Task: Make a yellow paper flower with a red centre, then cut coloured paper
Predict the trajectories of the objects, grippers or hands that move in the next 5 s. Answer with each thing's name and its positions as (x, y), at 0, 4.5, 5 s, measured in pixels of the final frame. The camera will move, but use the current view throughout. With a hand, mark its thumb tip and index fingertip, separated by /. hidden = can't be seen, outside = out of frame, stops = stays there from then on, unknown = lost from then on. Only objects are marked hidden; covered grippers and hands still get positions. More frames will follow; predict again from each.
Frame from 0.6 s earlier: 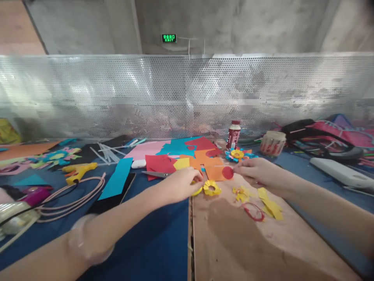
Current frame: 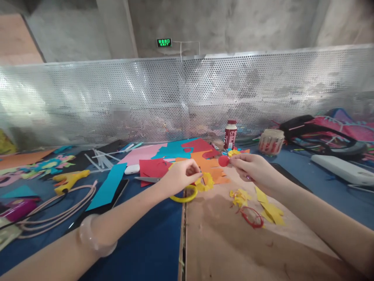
yellow paper flower: (204, 182) (209, 253) (203, 251)
left hand: (204, 176)/(200, 176) outside/(201, 257) (192, 276)/(204, 233)

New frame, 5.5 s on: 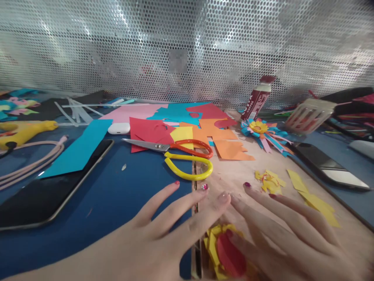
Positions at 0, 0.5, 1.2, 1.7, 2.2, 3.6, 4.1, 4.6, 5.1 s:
red paper circle: (231, 254) (230, 253) (238, 222) (230, 213) (226, 206) (221, 198) (222, 203) (220, 205) (232, 181)
yellow paper flower: (225, 252) (230, 259) (237, 226) (232, 219) (226, 211) (220, 201) (223, 206) (221, 209) (229, 187)
left hand: outside/(232, 229) (203, 272)/(220, 243) (238, 253)/(221, 177) (233, 206)/(216, 167) (225, 197)/(211, 161) (217, 188)/(212, 191) (220, 197)/(216, 195) (218, 201)/(211, 208) (206, 157)/(211, 161)
right hand: (251, 272)/(230, 238) (257, 247)/(229, 235) (256, 211)/(235, 214) (236, 199)/(231, 214) (228, 196)/(225, 209) (239, 189)/(225, 199) (234, 196)/(218, 193) (229, 204)/(210, 197) (259, 200)/(236, 189)

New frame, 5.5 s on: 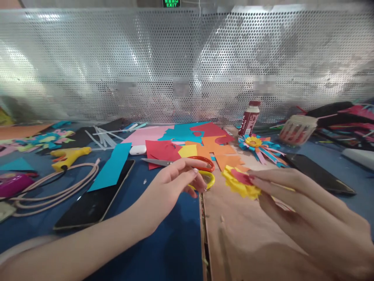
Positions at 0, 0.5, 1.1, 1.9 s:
red paper circle: (241, 177) (235, 193) (223, 191) (222, 192)
yellow paper flower: (240, 183) (234, 199) (223, 193) (222, 193)
left hand: (199, 170)/(209, 168) (210, 175)/(220, 196) (218, 191)/(212, 195) (214, 180)/(217, 195)
right hand: (261, 201)/(245, 184) (270, 215)/(243, 195) (240, 195)/(230, 189) (234, 200)/(237, 216)

